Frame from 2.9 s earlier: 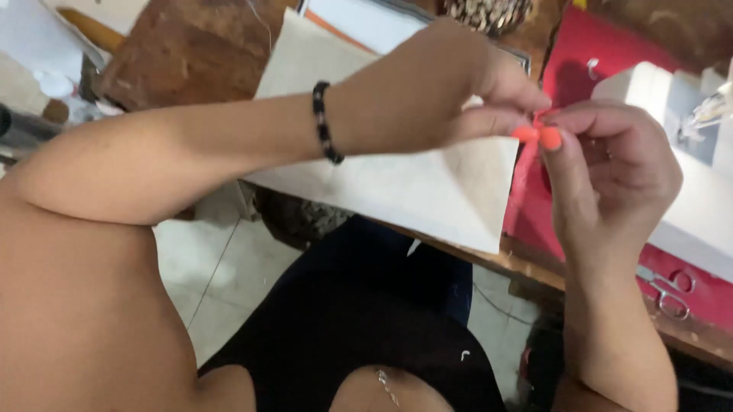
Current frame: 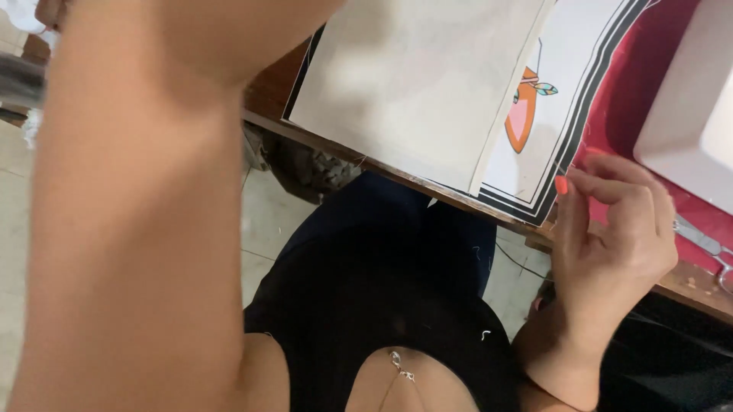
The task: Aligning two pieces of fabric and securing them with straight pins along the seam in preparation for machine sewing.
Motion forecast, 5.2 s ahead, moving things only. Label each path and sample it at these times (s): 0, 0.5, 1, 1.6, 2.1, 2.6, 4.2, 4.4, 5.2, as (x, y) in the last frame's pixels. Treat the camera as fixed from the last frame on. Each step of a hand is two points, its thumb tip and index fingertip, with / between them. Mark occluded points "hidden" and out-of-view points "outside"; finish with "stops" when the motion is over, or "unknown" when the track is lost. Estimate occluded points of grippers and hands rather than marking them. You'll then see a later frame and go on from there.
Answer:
plain cream fabric piece: (412, 74) (426, 70) (434, 48) (436, 51) (449, 35) (463, 23) (451, 15) (445, 23) (455, 18)
straight pin with pink head: hidden (469, 189) hidden hidden (489, 187) hidden hidden hidden hidden
left hand: (497, 73)/(474, 62) (326, 153)/(346, 132) (272, 118)/(293, 118) (290, 137)/(309, 112) (305, 109)/(329, 84) outside/(346, 30) unknown
right hand: (558, 173)/(575, 183) (480, 197)/(489, 195) (535, 185)/(555, 189) (472, 219)/(511, 152) (497, 192)/(504, 178) (483, 208)/(492, 182) (489, 175)/(482, 172) (491, 173)/(484, 172) (493, 178)/(480, 177)

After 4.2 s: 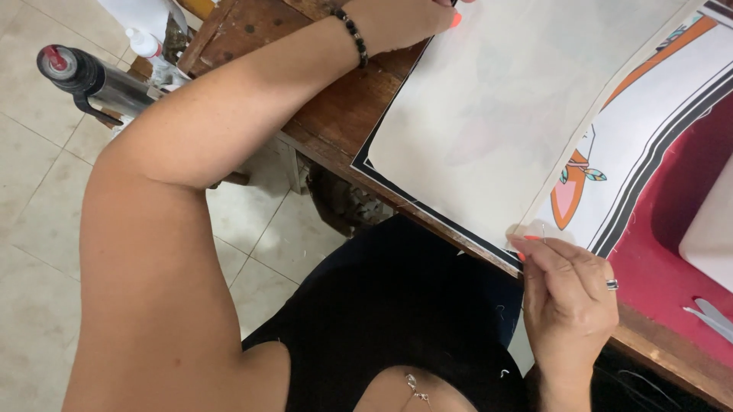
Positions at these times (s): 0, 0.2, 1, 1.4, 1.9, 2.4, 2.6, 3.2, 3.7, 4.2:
plain cream fabric piece: (510, 97) (503, 103) (510, 98) (511, 97) (513, 96) (504, 95) (504, 100) (500, 111) (480, 135) (473, 141)
printed fabric with black striped border: (596, 149) (596, 149) (596, 149) (596, 149) (596, 149) (596, 149) (596, 149) (596, 149) (569, 173) (569, 173)
right hand: (529, 241)/(523, 238) (532, 240)/(525, 238) (533, 245)/(521, 242) (524, 256)/(517, 247) (525, 258)/(515, 252) (514, 251)/(510, 246) (512, 250)/(504, 248) (515, 255)/(503, 253) (498, 259)/(499, 259) (509, 251)/(508, 249)

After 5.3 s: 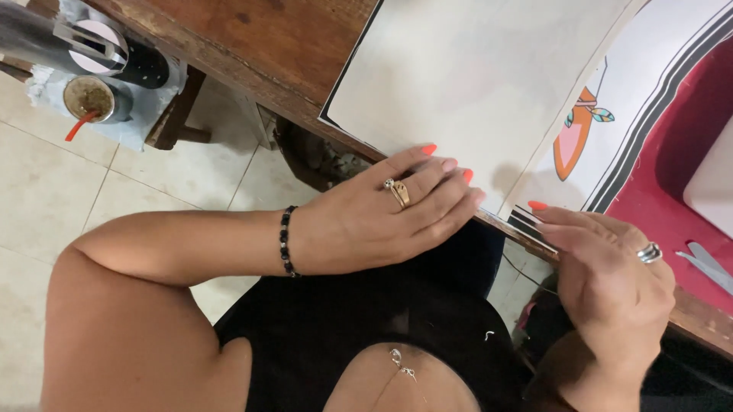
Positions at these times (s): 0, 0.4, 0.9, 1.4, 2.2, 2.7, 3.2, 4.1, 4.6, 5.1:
left hand: (443, 216)/(476, 197) (450, 209)/(480, 195) (453, 200)/(475, 197) (460, 200)/(476, 196) (427, 168)/(436, 166) (453, 208)/(480, 194) (454, 205)/(486, 186) (459, 206)/(492, 187) (465, 195)/(498, 189) (473, 206)/(497, 194)
right hand: (588, 213)/(556, 224) (560, 185)/(534, 194) (549, 191)/(520, 204) (551, 193)/(526, 204) (554, 194)/(528, 199) (550, 198)/(524, 205) (539, 200)/(519, 201) (574, 208)/(559, 211) (542, 236)/(537, 230) (532, 201)/(523, 198)

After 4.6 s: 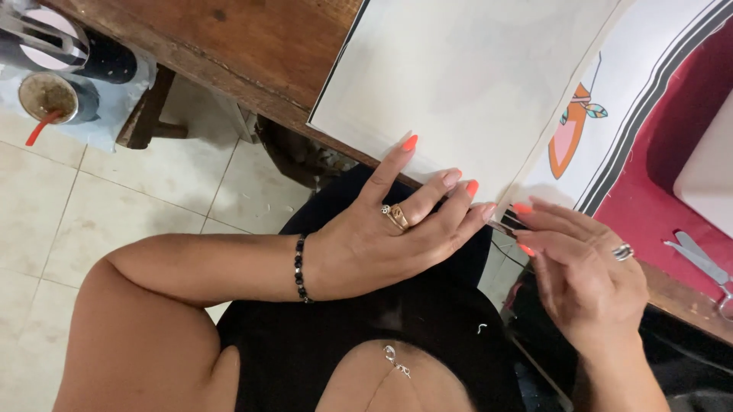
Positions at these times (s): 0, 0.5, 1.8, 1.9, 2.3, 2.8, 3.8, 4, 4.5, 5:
plain cream fabric piece: (458, 74) (459, 74) (463, 69) (464, 69) (463, 71) (461, 76) (459, 84) (456, 66) (515, 6) outside
printed fabric with black striped border: (590, 103) (591, 101) (595, 109) (595, 108) (600, 110) (600, 114) (589, 116) (561, 121) (660, 85) (663, 91)
straight pin with pink head: hidden hidden hidden hidden hidden hidden hidden (511, 381) (429, 138) (408, 137)
left hand: (456, 205)/(490, 200) (465, 215)/(489, 204) (454, 217)/(484, 214) (448, 222)/(481, 216) (452, 219)/(473, 216) (459, 198)/(494, 201) (365, 161)/(385, 148) (321, 154)/(340, 144) (335, 121)/(331, 118) (375, 107)/(341, 21)
right hand: (534, 244)/(529, 238) (523, 206)/(515, 205) (509, 203)/(508, 205) (497, 205)/(500, 205) (506, 231)/(532, 199) (550, 230)/(551, 232) outside (490, 349)/(495, 350) (455, 131)/(459, 126) (428, 128)/(428, 126)

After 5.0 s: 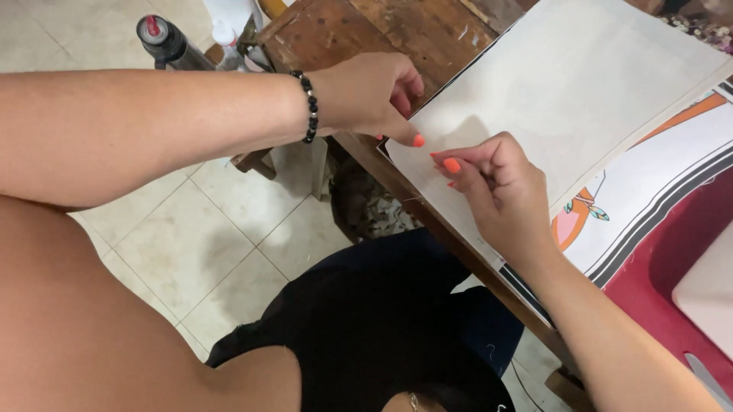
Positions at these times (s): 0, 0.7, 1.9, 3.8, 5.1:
plain cream fabric piece: (555, 109) (541, 94) (521, 83) (533, 120) (644, 4)
printed fabric with black striped border: (630, 183) (608, 170) (576, 145) (611, 173) hidden
straight pin with pink head: (438, 160) (433, 173) (449, 186) (559, 174) (559, 174)
left hand: (424, 146)/(419, 97) (417, 158)/(418, 133) (420, 157)/(430, 131) (449, 132)/(396, 122) outside
right hand: (453, 160)/(454, 162) (441, 171)/(456, 174) (450, 176)/(461, 175) (492, 392)/(477, 364) outside

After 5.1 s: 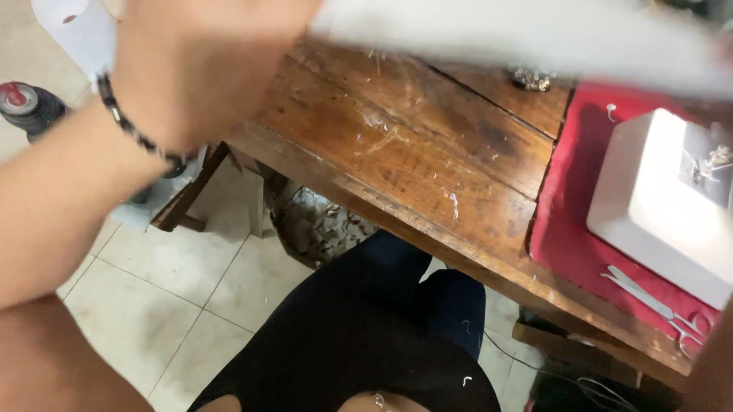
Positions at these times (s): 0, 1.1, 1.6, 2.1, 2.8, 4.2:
plain cream fabric piece: (515, 32) (382, 107) (374, 119) stops
printed fabric with black striped border: hidden (443, 46) (457, 63) (450, 64) (458, 66) (447, 66)
left hand: (346, 13)/(309, 52) (268, 144)/(316, 135) (390, 241)/(405, 183) (365, 187)/(389, 171) (355, 193)/(389, 178) (330, 196)/(361, 186)
right hand: (634, 135)/(641, 107) (568, 64)/(575, 65) unknown

